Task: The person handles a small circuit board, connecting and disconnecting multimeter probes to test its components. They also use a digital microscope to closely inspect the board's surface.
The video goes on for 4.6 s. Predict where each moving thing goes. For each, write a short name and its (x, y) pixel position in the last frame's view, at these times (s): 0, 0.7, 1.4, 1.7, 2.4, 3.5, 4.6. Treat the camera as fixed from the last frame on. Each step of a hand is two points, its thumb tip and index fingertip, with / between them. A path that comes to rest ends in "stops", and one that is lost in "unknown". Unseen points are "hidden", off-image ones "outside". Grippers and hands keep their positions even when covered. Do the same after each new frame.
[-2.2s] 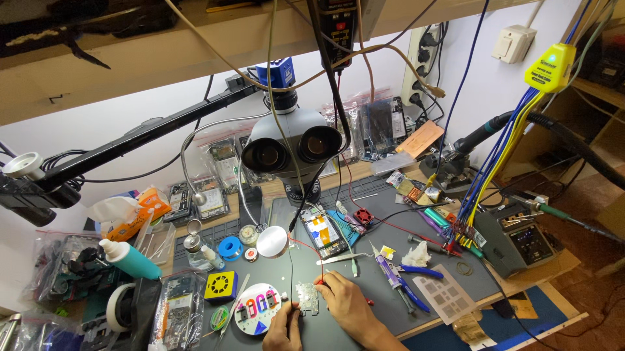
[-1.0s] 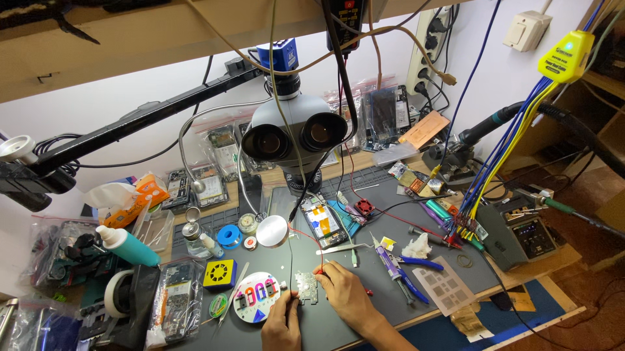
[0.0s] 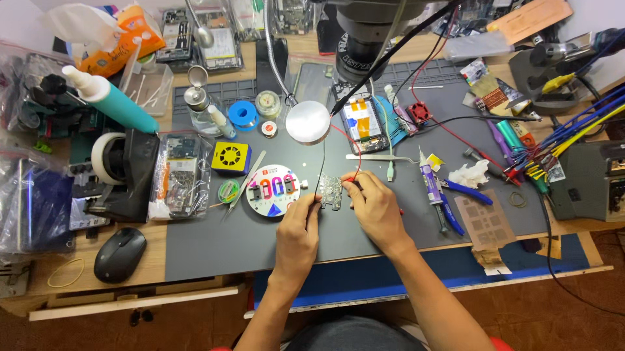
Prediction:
small circuit board: (330, 192) (330, 192) (330, 192) (330, 192) (330, 192) (323, 190) (322, 205)
red multimeter probe: (350, 179) (350, 181) (356, 182) (356, 185) (364, 208) (417, 215) (441, 214)
black multimeter probe: (316, 199) (317, 200) (315, 200) (316, 202) (348, 211) (402, 202) (428, 200)
left hand: (316, 205)/(321, 195) (317, 206)/(320, 197) (316, 206)/(319, 196) (316, 207)/(319, 196) (350, 214)/(348, 189) (327, 204)/(317, 178) (383, 200)/(390, 194)
right hand: (346, 182)/(346, 185) (346, 183)/(345, 186) (352, 181)/(348, 182) (351, 184)/(348, 185) (360, 203)/(351, 201) (408, 200)/(403, 201) (437, 200)/(430, 197)

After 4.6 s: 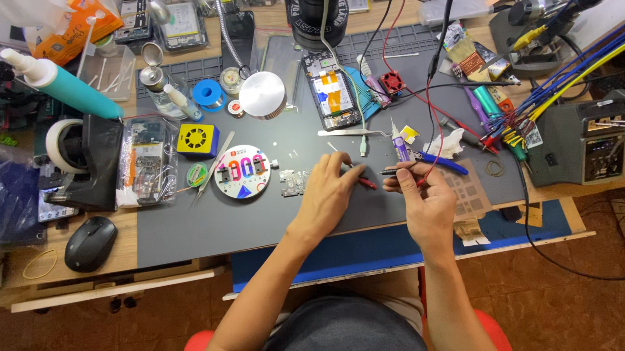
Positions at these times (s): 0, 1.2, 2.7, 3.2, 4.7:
small circuit board: (293, 182) (293, 182) (293, 182) (294, 182) (289, 139)
red multimeter probe: (408, 184) (389, 180) (390, 169) (389, 164) (389, 164)
black multimeter probe: (396, 172) (375, 173) (367, 174) hidden hidden
left hand: (354, 175)/(361, 168) (358, 182)/(350, 155) (345, 190)/(338, 173) (297, 189)/(290, 179) (273, 134)/(280, 121)
right hand: (405, 170)/(399, 169) (407, 158)/(382, 163) (405, 154)/(407, 148) (331, 178)/(327, 166) (301, 155)/(303, 117)

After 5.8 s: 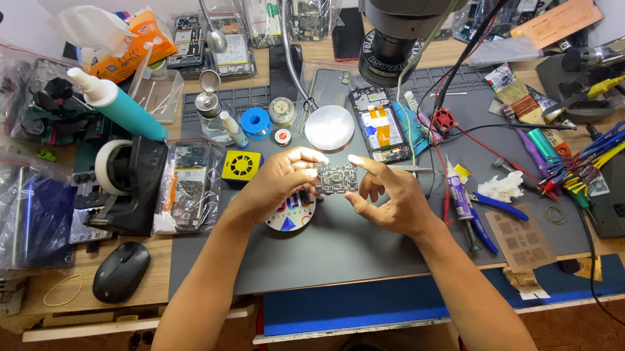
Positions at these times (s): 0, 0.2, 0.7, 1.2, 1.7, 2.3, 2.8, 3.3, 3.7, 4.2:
left hand: (314, 177)/(326, 165) (316, 177)/(328, 164) (315, 166)/(323, 156) (312, 164)/(319, 154) (313, 165)/(320, 153) (313, 165)/(321, 153) (313, 169)/(320, 153) (324, 199)/(330, 158) (329, 205)/(332, 156) (323, 199)/(329, 157)
right hand: (350, 196)/(354, 160) (349, 198)/(353, 161) (350, 188)/(353, 154) (349, 189)/(354, 154) (348, 188)/(352, 154) (351, 187)/(353, 154) (352, 187)/(353, 155) (354, 169)/(351, 149) stops

